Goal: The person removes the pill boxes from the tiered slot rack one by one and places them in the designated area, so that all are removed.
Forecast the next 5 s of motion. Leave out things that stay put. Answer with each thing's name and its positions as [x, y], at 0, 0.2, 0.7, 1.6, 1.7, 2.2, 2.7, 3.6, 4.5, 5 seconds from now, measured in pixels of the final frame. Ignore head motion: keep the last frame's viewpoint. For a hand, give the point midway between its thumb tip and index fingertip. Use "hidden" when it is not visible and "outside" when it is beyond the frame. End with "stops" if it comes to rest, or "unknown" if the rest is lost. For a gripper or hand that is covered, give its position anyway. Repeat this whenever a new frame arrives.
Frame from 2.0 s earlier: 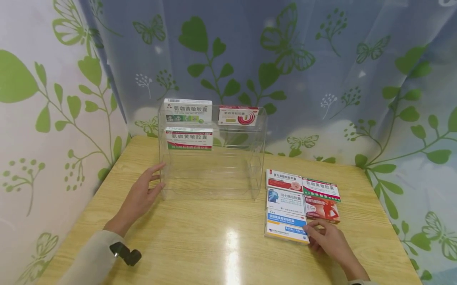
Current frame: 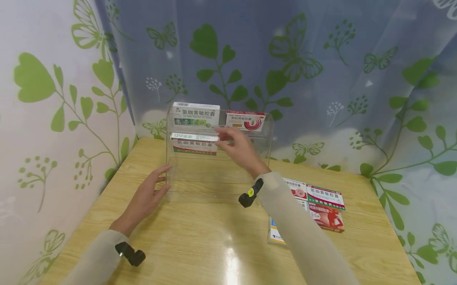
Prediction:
white pill box with green and magenta stripe: [194, 144] [194, 144] [224, 134] [321, 199] [328, 211] [344, 240] [336, 243] [329, 238] stops
right hand: [215, 137] [213, 141] [244, 135] [339, 191] [343, 199] [355, 225] [346, 230] [349, 222] [325, 168] [294, 131]

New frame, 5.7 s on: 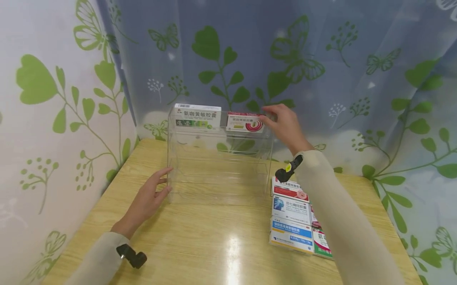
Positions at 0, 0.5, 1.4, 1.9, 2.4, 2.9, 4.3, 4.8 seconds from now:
white pill box with red swirl: [246, 122] [246, 123] [289, 146] [312, 225] [298, 262] [292, 263] stops
right hand: [259, 116] [254, 120] [299, 140] [320, 214] [306, 246] [305, 247] [309, 258] [312, 209]

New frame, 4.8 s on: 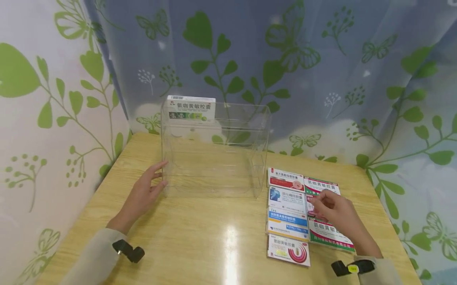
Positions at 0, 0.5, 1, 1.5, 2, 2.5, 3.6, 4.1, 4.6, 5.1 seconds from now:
white pill box with green pictures: [191, 108] [191, 108] [191, 108] [191, 108] [191, 109] [230, 103] [319, 182] [338, 230] [341, 264] [337, 263]
right hand: [307, 200] [277, 148] [246, 114] [210, 105] [209, 111] [250, 104] [335, 177] [351, 217] [348, 245] [348, 241]

